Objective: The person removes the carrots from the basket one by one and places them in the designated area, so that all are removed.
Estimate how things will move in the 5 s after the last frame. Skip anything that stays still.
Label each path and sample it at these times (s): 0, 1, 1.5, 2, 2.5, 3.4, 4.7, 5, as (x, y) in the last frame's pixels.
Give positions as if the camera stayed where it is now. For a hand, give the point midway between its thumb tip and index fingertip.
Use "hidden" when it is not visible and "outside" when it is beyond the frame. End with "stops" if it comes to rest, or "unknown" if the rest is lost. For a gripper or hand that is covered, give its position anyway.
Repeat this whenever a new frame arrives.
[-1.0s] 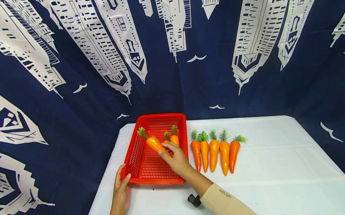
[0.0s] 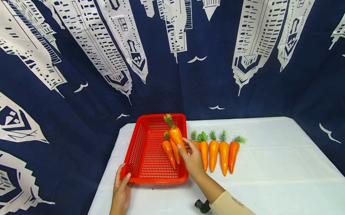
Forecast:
orange toy carrot: (178, 140) (198, 141) (206, 143) (216, 144) (225, 145) (237, 148) (243, 155) (241, 155)
right hand: (182, 141) (202, 142) (210, 144) (221, 144) (230, 145) (241, 148) (247, 152) (246, 152)

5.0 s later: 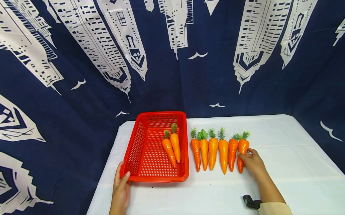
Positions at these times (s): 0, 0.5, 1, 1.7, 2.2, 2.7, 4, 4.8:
right hand: (247, 151) (246, 150) (246, 149) (250, 150) (249, 152) (250, 151) (248, 146) (240, 144)

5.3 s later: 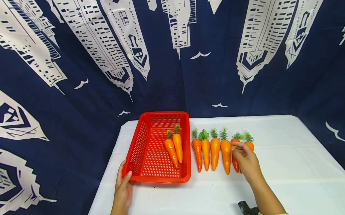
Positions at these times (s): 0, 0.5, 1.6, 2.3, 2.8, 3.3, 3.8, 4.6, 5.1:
right hand: (236, 144) (228, 148) (214, 152) (203, 154) (192, 158) (183, 159) (174, 158) (169, 152) (167, 148)

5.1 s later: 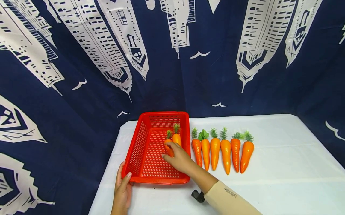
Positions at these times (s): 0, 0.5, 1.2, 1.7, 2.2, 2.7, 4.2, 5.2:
yellow-orange toy carrot: (178, 145) (178, 145) (178, 145) (178, 145) (178, 145) (178, 145) (164, 153) (166, 158)
deep orange toy carrot: (171, 152) (171, 152) (171, 150) (171, 150) (166, 152) (157, 158) (155, 161) (155, 161)
right hand: (167, 148) (165, 147) (168, 146) (169, 147) (168, 149) (165, 156) (165, 156) (167, 167)

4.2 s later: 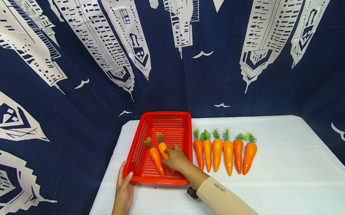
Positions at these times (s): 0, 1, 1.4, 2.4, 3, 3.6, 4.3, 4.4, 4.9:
yellow-orange toy carrot: (166, 153) (167, 158) (164, 156) (160, 153) (161, 150) (160, 150) (160, 145) (160, 144) (162, 139)
right hand: (167, 157) (169, 168) (166, 164) (163, 153) (166, 151) (165, 152) (165, 148) (165, 148) (168, 142)

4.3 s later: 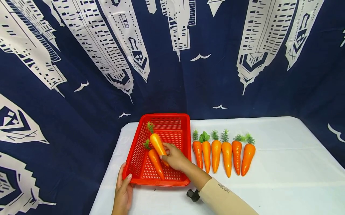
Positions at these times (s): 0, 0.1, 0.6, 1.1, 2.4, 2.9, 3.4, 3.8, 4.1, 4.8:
yellow-orange toy carrot: (158, 146) (158, 146) (161, 140) (172, 131) (199, 130) (205, 132) (213, 135) (221, 136) (228, 138) (244, 144)
right hand: (164, 150) (164, 149) (167, 143) (177, 135) (203, 135) (210, 137) (218, 139) (226, 140) (233, 141) (249, 148)

